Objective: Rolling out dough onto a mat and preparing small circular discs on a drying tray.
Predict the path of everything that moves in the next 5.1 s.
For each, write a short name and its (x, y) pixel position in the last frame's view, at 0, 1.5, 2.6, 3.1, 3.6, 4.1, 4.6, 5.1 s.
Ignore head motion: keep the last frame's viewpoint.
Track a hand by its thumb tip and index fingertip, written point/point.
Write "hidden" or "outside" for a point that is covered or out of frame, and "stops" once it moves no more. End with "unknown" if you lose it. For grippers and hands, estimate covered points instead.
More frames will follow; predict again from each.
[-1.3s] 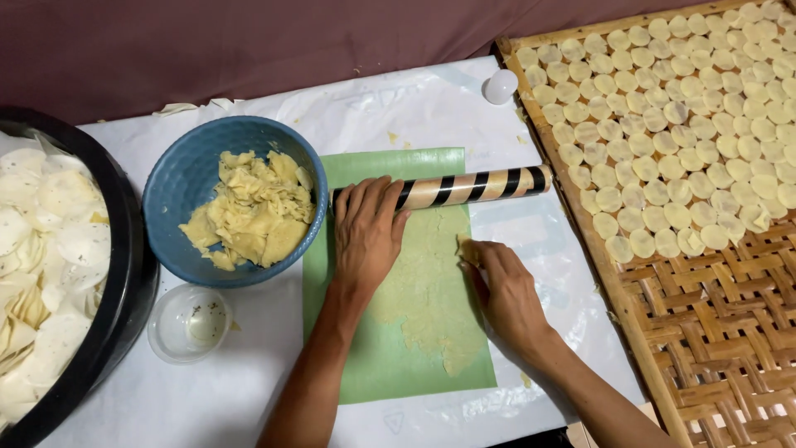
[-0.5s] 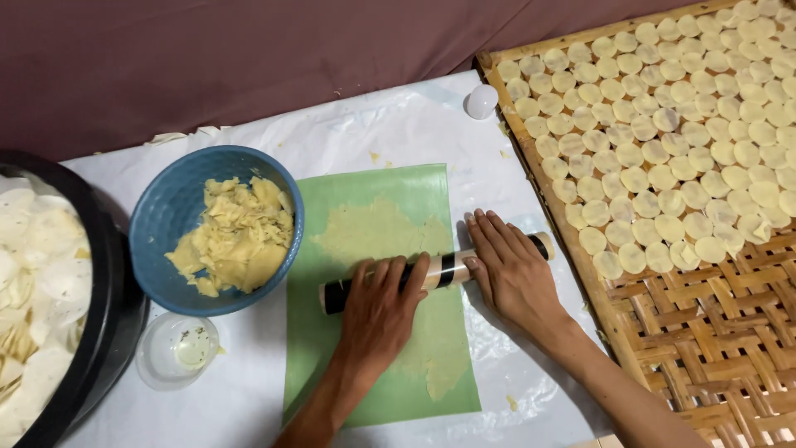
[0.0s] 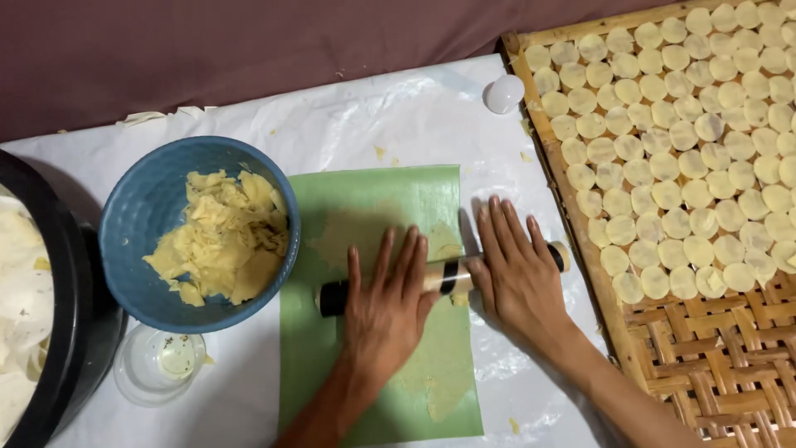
black-striped rolling pin: (444, 277) (433, 257) (438, 211) (418, 218) (414, 206) (419, 201) (426, 233) (422, 275)
left hand: (440, 293)/(420, 239) (437, 285)/(411, 231) (428, 228)/(431, 190) (419, 182)/(388, 142) (421, 162)/(380, 115) (434, 161)/(397, 111) (437, 199)/(403, 146) (425, 266)/(399, 218)
right hand: (470, 260)/(484, 209) (456, 270)/(469, 215) (468, 177)/(464, 162) (442, 179)/(449, 138) (432, 153)/(442, 111) (444, 155)/(454, 112) (476, 188)/(484, 149) (472, 245)/(481, 199)

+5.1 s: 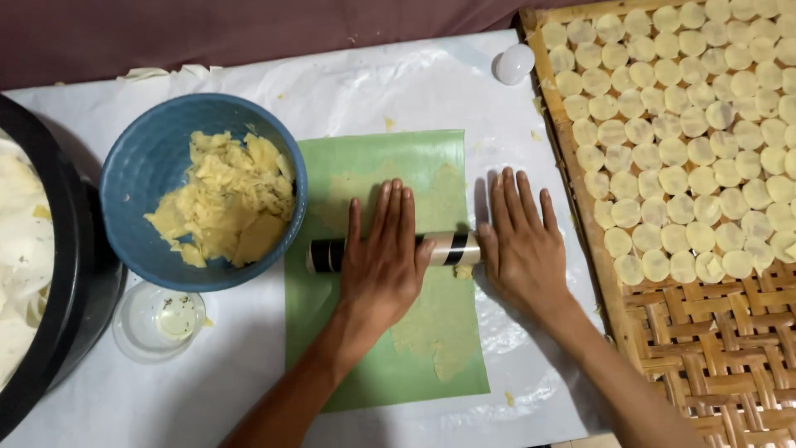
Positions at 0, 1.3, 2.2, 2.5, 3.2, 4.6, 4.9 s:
black-striped rolling pin: (429, 250) (433, 245) (437, 268) (440, 273) (494, 315) (384, 336) (389, 311)
small dough scrap: (464, 270) (464, 270) (464, 270) hidden hidden (520, 347) (514, 321)
left hand: (432, 241)/(409, 192) (433, 213)/(399, 166) (435, 309)/(408, 261) (434, 301)/(396, 260) (558, 397)/(532, 322) outside/(389, 426) (399, 410)/(373, 386)
right hand: (481, 222)/(492, 178) (477, 201)/(488, 161) (483, 287)/(488, 262) (388, 218)/(393, 169) (502, 273)/(486, 224) (536, 352)/(524, 349) (528, 320)/(520, 317)

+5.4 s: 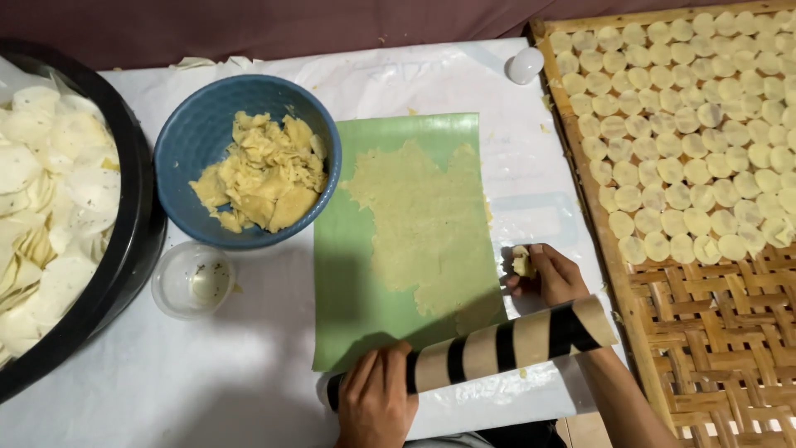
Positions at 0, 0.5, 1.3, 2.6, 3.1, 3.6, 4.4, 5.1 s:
black-striped rolling pin: (466, 357) (478, 356) (481, 373) (362, 243) (376, 236) (418, 245) (421, 256) (422, 277)
small dough scrap: (521, 261) (502, 200) hidden (414, 264) (415, 270) (425, 275) (413, 278) (413, 278)
left hand: (405, 367)/(406, 348) (399, 361)/(395, 349) (400, 357)/(396, 354) (365, 317)/(333, 303) (365, 313)/(340, 299) (412, 268)/(396, 234) (422, 267)/(404, 215) (412, 296)/(399, 260)
right hand: (535, 249)/(514, 253) (500, 198)/(489, 202) (504, 178)/(493, 184) (439, 272)/(421, 254) (433, 292)/(420, 256) (459, 303)/(440, 271) (438, 238)/(441, 191) (436, 265)/(454, 214)

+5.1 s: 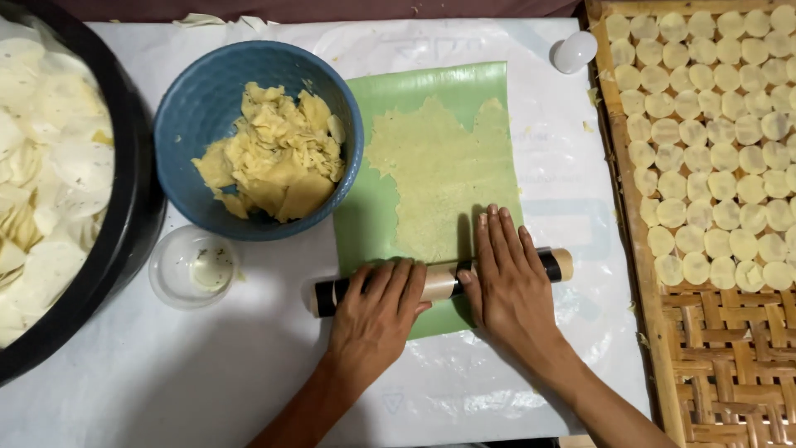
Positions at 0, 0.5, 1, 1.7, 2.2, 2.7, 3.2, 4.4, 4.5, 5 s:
black-striped rolling pin: (443, 280) (445, 280) (440, 231) (443, 240) (446, 261) (450, 303) (455, 326) (458, 235) (457, 240) (462, 276)
left hand: (430, 298)/(419, 260) (433, 276)/(416, 227) (426, 176)/(400, 147) (428, 194)/(403, 152) (420, 220)/(400, 171) (428, 315)/(401, 263) (419, 359)/(411, 313) (431, 178)/(395, 129) (430, 183)/(396, 132) (438, 267)/(407, 219)
right hand: (460, 269)/(484, 216) (458, 255)/(465, 205) (454, 142)/(475, 104) (453, 168)/(479, 127) (471, 183)/(516, 142) (489, 286)/(505, 238) (489, 334)/(505, 284) (471, 178)/(500, 128) (467, 184)/(497, 131) (479, 262)/(497, 213)

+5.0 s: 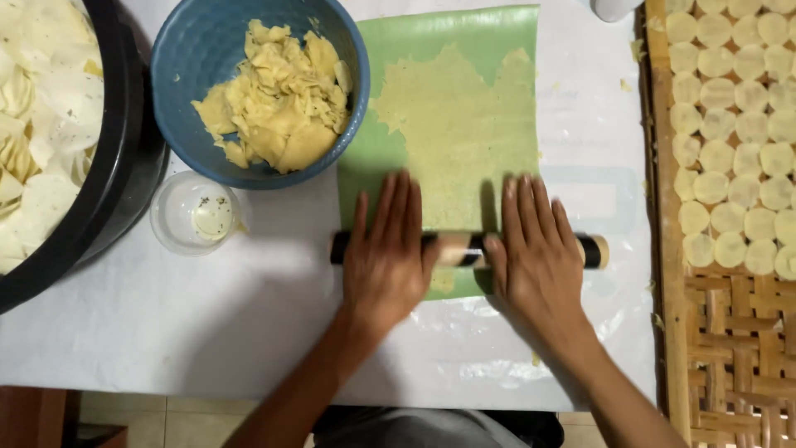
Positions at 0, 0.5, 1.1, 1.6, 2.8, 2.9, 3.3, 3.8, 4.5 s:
black-striped rolling pin: (469, 249) (472, 309) (439, 342) (410, 317) (431, 320) (434, 324) (437, 331) (442, 326) (445, 322)
green mat with flattened dough: (442, 154) (442, 154) (457, 177) (465, 137) stops
small dough lump: hidden hidden hidden hidden (432, 111) (454, 124) (467, 185) (428, 128) (525, 184)
left hand: (444, 238)/(414, 184) (448, 368)/(430, 314) (401, 356)/(388, 323) (396, 331)/(372, 302) (413, 334)/(362, 302) (392, 315)/(363, 283) (386, 274)/(377, 292) (399, 275)/(383, 293) (400, 283)/(389, 286)
right hand: (488, 235)/(513, 183) (479, 362)/(512, 315) (570, 265)/(568, 268) (314, 99)/(319, 66) (416, 111)/(416, 80) (450, 115)/(449, 124) (480, 174)/(457, 162) (433, 103)/(406, 124) (528, 196)/(516, 158)

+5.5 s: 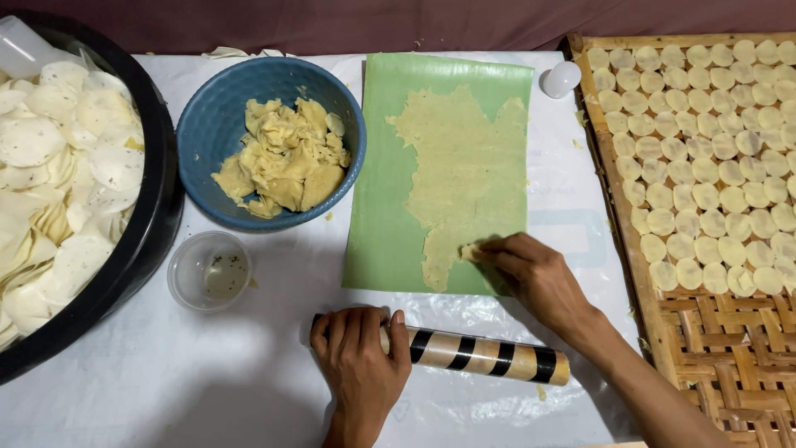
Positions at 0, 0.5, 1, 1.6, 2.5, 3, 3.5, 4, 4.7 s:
black-striped rolling pin: (442, 348) (440, 350) (444, 354) (458, 388) (487, 249) (486, 249) (484, 251) (477, 264) (464, 261)
green mat with flattened dough: (442, 173) (442, 173) (442, 173) (452, 190) (447, 193) stops
small dough lump: (469, 251) (475, 254) (495, 272) stops
left hand: (397, 315)/(386, 321) (399, 316)/(387, 325) (398, 317)/(386, 323) (421, 393)/(411, 357) (482, 242)/(465, 203) (474, 225)/(460, 184) (476, 235)/(456, 191) (473, 234)/(462, 191) (483, 230)/(460, 183)
right hand: (486, 271)/(473, 257) (502, 282)/(484, 263) (441, 424)/(442, 397) (516, 327)/(519, 306) (533, 231)/(543, 197) (525, 225)/(545, 188) (518, 243)/(544, 198) (519, 245)/(548, 199) (527, 223)/(544, 189)

